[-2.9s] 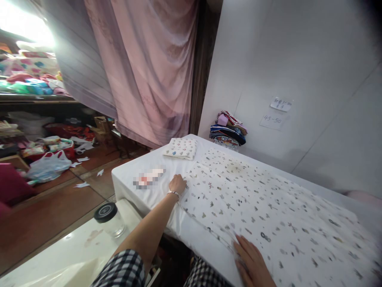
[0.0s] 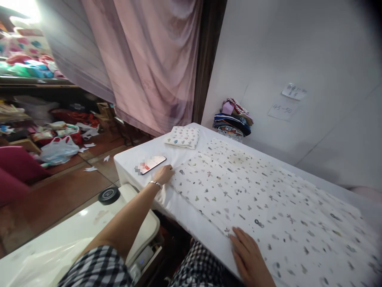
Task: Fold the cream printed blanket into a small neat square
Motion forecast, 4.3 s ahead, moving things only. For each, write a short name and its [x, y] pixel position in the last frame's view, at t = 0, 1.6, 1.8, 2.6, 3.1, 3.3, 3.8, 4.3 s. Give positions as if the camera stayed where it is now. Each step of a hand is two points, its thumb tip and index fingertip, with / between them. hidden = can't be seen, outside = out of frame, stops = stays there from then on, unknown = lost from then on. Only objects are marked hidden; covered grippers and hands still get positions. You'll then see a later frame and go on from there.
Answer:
cream printed blanket: [263, 198] [240, 177] [238, 178] [257, 181] [260, 182] [259, 182] [258, 182] [262, 184]
right hand: [236, 253]/[230, 237] outside outside outside outside outside outside outside

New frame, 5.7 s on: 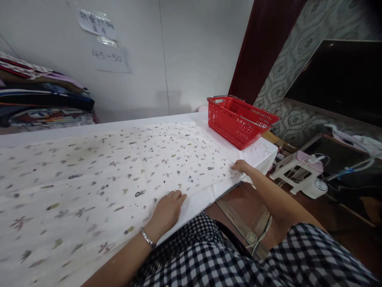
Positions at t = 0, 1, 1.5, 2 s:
cream printed blanket: [113, 169] [113, 168] [115, 168] [128, 165]
left hand: [176, 205]/[186, 199] [177, 209]/[190, 201] [182, 212]/[188, 204] [162, 178]/[165, 172]
right hand: [231, 167]/[233, 166] [228, 160]/[232, 162] [221, 152]/[221, 153] [214, 148]/[216, 148]

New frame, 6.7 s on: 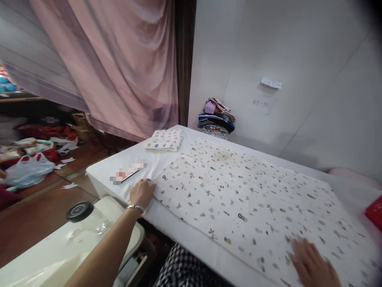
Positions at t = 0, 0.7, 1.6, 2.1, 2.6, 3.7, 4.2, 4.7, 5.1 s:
cream printed blanket: [244, 190] [241, 189] [230, 183] [235, 191] [243, 192] [243, 191] [243, 192] [242, 192] [272, 202]
left hand: [155, 184]/[151, 182] [150, 180]/[144, 186] [145, 184]/[144, 187] [145, 184]/[144, 186] [146, 181]/[144, 185] unknown

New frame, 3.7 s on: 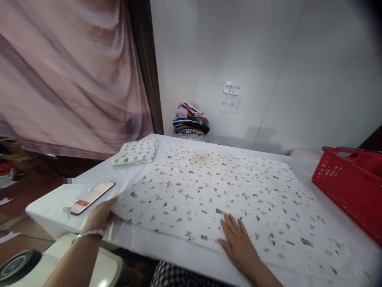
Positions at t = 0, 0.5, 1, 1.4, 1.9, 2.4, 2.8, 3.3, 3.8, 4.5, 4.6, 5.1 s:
cream printed blanket: [220, 188] [218, 189] [218, 189] [243, 191] [252, 198] [253, 198] [257, 198] [259, 196] [272, 198] [269, 197] [269, 197] [265, 196]
right hand: [221, 240]/[220, 220] [220, 233]/[217, 218] [222, 237]/[217, 228] [253, 212]/[241, 208] [258, 224]/[252, 223] [256, 227]/[250, 219] [276, 221]/[270, 213] [294, 207]/[292, 201] [369, 262]/[369, 256] [363, 262]/[372, 272] [367, 262]/[376, 272] [361, 271]/[368, 278]

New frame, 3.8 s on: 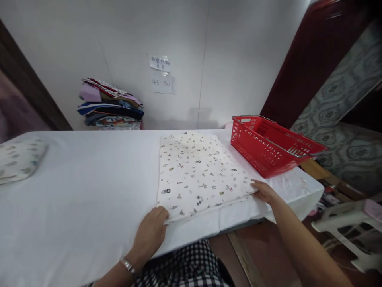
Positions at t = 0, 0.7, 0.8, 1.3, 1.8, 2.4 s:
left hand: [159, 225]/[168, 220] [158, 221]/[162, 212] [161, 218]/[164, 213] [155, 224]/[157, 222] stops
right hand: [249, 186]/[250, 182] [248, 187]/[251, 190] [249, 186]/[252, 189] [247, 192]/[249, 195] stops

